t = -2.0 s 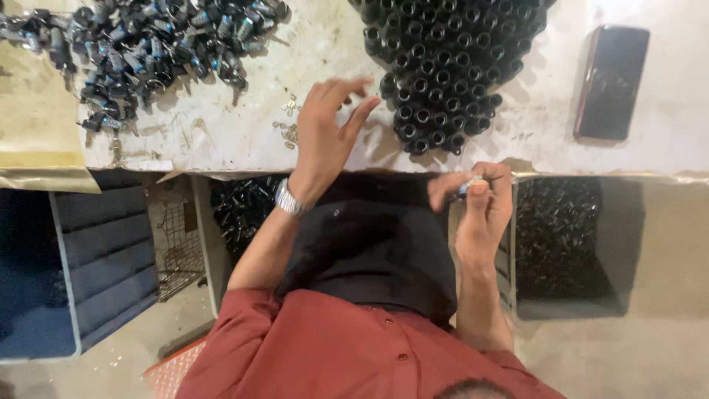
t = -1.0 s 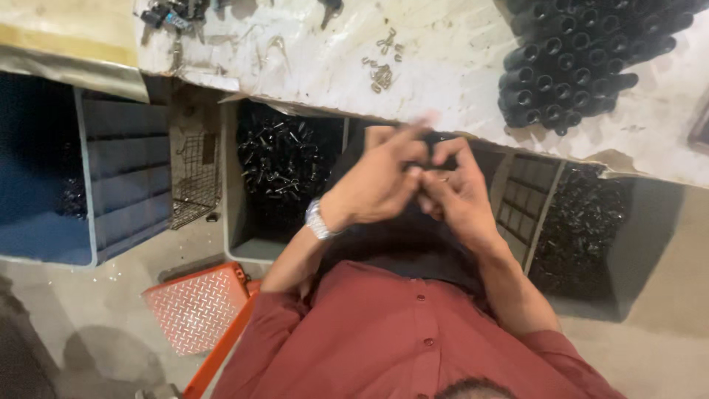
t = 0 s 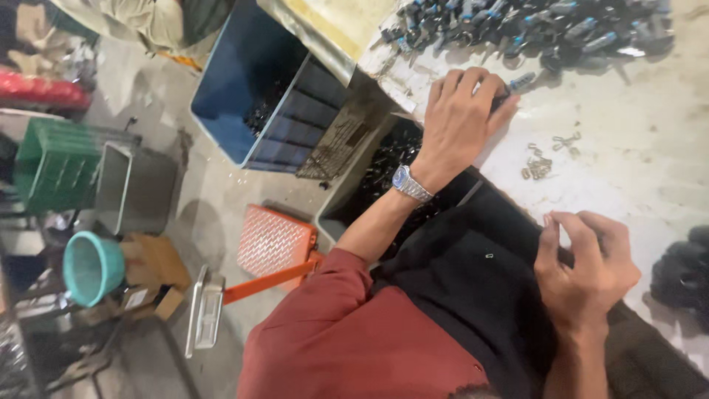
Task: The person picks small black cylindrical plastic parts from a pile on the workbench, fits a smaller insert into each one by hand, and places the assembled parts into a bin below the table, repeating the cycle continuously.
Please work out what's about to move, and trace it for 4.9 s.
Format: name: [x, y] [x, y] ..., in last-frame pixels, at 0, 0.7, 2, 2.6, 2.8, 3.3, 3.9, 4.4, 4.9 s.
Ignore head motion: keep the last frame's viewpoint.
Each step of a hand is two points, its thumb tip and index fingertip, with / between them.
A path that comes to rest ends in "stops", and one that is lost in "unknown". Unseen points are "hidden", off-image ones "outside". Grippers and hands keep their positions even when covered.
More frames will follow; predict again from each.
grey lock core with key: [513, 88] hidden [640, 371] [620, 339] hidden hidden hidden hidden hidden
black cylindrical housing: hidden hidden outside [612, 319] hidden hidden hidden hidden hidden
left hand: [508, 105]/[496, 95] [519, 214]/[524, 197] outside [599, 320]/[625, 302] [561, 311]/[612, 313] [418, 182]/[429, 186] [630, 90]/[678, 55] [512, 84]/[521, 66] [549, 107]/[564, 97]
right hand: [551, 219]/[559, 221] [559, 248]/[568, 246] [665, 388]/[649, 367] [621, 358]/[635, 356] [576, 341]/[582, 331] outside outside outside outside

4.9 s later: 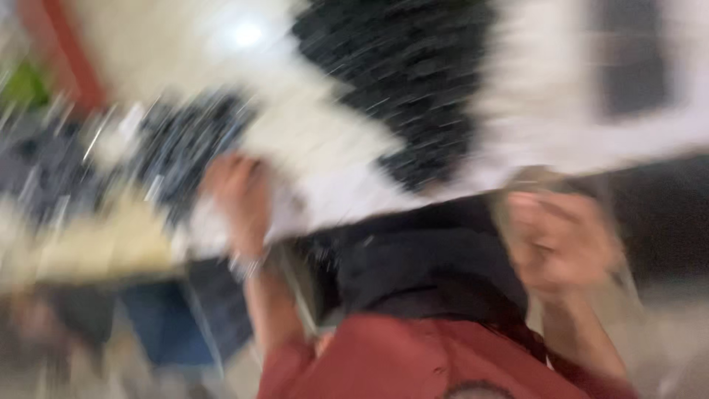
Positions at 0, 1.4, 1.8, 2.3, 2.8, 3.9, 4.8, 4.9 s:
grey lock core with key: hidden [351, 245] [358, 236] [420, 248] [407, 232] hidden hidden hidden
black cylindrical housing: hidden [387, 148] [387, 148] [387, 148] [387, 232] hidden hidden hidden
grey lock core with key: hidden [249, 184] [249, 184] [249, 184] [249, 184] [245, 194] [380, 238] [394, 249]
left hand: [260, 173]/[257, 163] [345, 249]/[358, 242] [353, 257]/[354, 240] [358, 185]/[346, 162] [385, 241]/[367, 237] [246, 192]/[236, 191] [362, 252]/[366, 250] [376, 262]/[377, 260]
right hand: [521, 202]/[529, 200] [353, 247]/[354, 244] [368, 233]/[370, 229] [426, 252]/[422, 240] [418, 239]/[417, 230] [323, 209]/[314, 206] [384, 245]/[382, 228] [393, 254]/[386, 224]

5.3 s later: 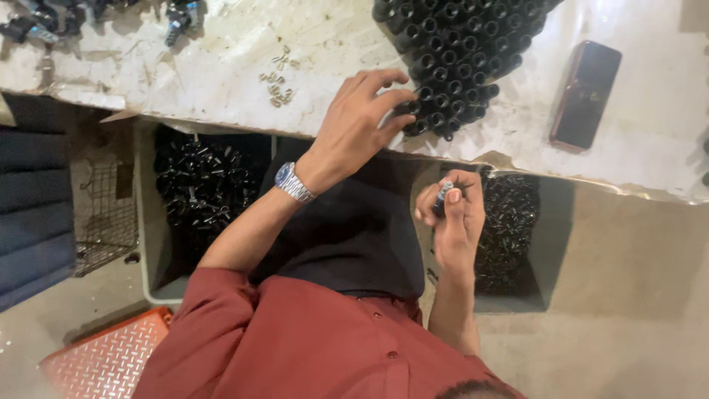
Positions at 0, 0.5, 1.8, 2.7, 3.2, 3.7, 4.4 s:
grey lock core with key: [444, 194] [385, 182] [327, 179] hidden hidden hidden hidden
black cylindrical housing: [405, 109] [363, 174] hidden hidden hidden hidden hidden
grey lock core with key: hidden hidden hidden hidden [172, 85] [325, 168] [343, 173]
left hand: [407, 118]/[407, 94] [366, 182]/[365, 165] [329, 192]/[333, 170] [189, 101]/[175, 85] [191, 85]/[168, 66] [316, 170]/[326, 166] [340, 182]/[339, 176]
right hand: [452, 189]/[443, 182] [397, 189]/[403, 180] [339, 178]/[341, 200] [299, 122]/[298, 101] [334, 148]/[322, 135] [329, 168]/[333, 166] [352, 180]/[356, 172]

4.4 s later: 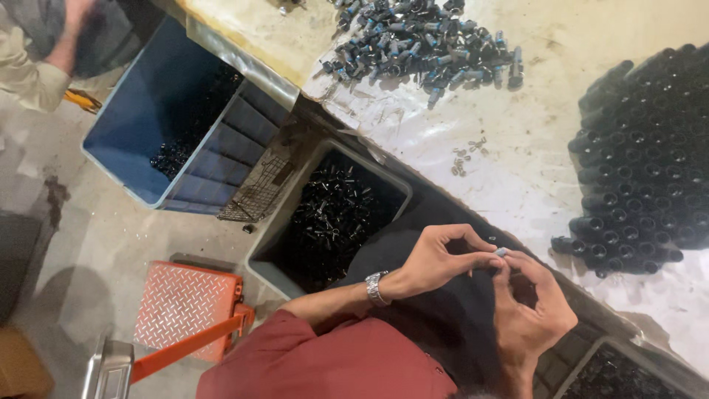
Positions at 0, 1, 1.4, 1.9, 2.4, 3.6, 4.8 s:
grey lock core with key: [498, 254] [557, 307] hidden hidden hidden hidden hidden
black cylindrical housing: [563, 245] [536, 280] hidden hidden hidden hidden hidden
grey lock core with key: hidden hidden hidden hidden hidden [500, 241] [489, 271]
left hand: [492, 259]/[492, 254] [530, 287]/[546, 267] [479, 293]/[531, 285] [373, 201]/[389, 193] [441, 91]/[438, 83] [478, 245]/[493, 240] [479, 266]/[504, 252]
right hand: [503, 264]/[512, 259] [563, 323]/[567, 315] [498, 327]/[500, 303] [448, 216]/[469, 189] [512, 198]/[520, 191] [508, 244]/[502, 234] [488, 266]/[497, 262]

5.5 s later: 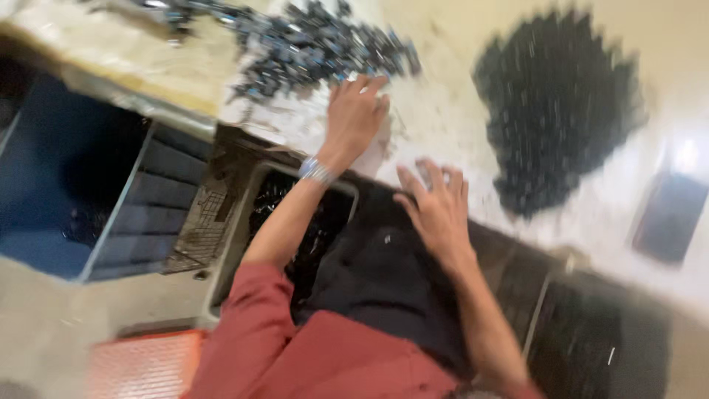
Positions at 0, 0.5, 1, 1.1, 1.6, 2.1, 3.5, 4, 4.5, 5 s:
grey lock core with key: hidden [376, 115] [435, 222] [438, 221] [468, 235] hidden hidden hidden hidden [476, 250]
left hand: [392, 91]/[393, 73] [381, 121]/[382, 104] [432, 225]/[429, 210] [431, 224]/[432, 210] [452, 232]/[469, 224] [489, 248]/[499, 248] unknown
right hand: [398, 199]/[401, 170] [459, 199]/[456, 186] [443, 226]/[451, 224] [444, 226]/[452, 224] [470, 241]/[462, 234] [521, 247]/[523, 244] unknown

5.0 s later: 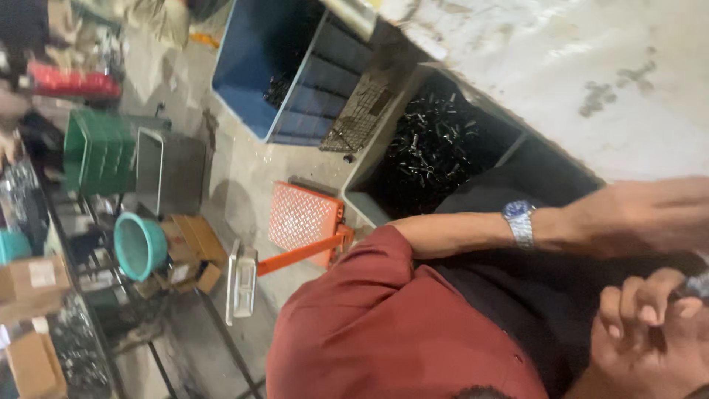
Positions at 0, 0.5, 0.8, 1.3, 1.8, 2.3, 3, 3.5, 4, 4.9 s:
grey lock core with key: [696, 288] [687, 307] [686, 311] [694, 317] [685, 294] hidden hidden hidden hidden hidden
grey lock core with key: hidden hidden hidden hidden hidden hidden hidden outside [590, 1] [625, 134]
left hand: [700, 238]/[704, 229] [695, 221]/outside [688, 228]/[703, 166] [684, 236]/outside [654, 279]/[695, 249] [619, 254]/outside [514, 54]/[528, 15] [561, 29]/outside [583, 24]/outside [616, 150]/[632, 115]
right hand: [704, 315]/[663, 337] [695, 328]/[657, 337] [697, 332]/[671, 329] [707, 335]/[660, 338] [667, 306]/[637, 314] [627, 273]/[625, 263] [581, 168]/[611, 135] [579, 153]/[601, 120] [637, 154]/[631, 141] [667, 146]/[676, 135]

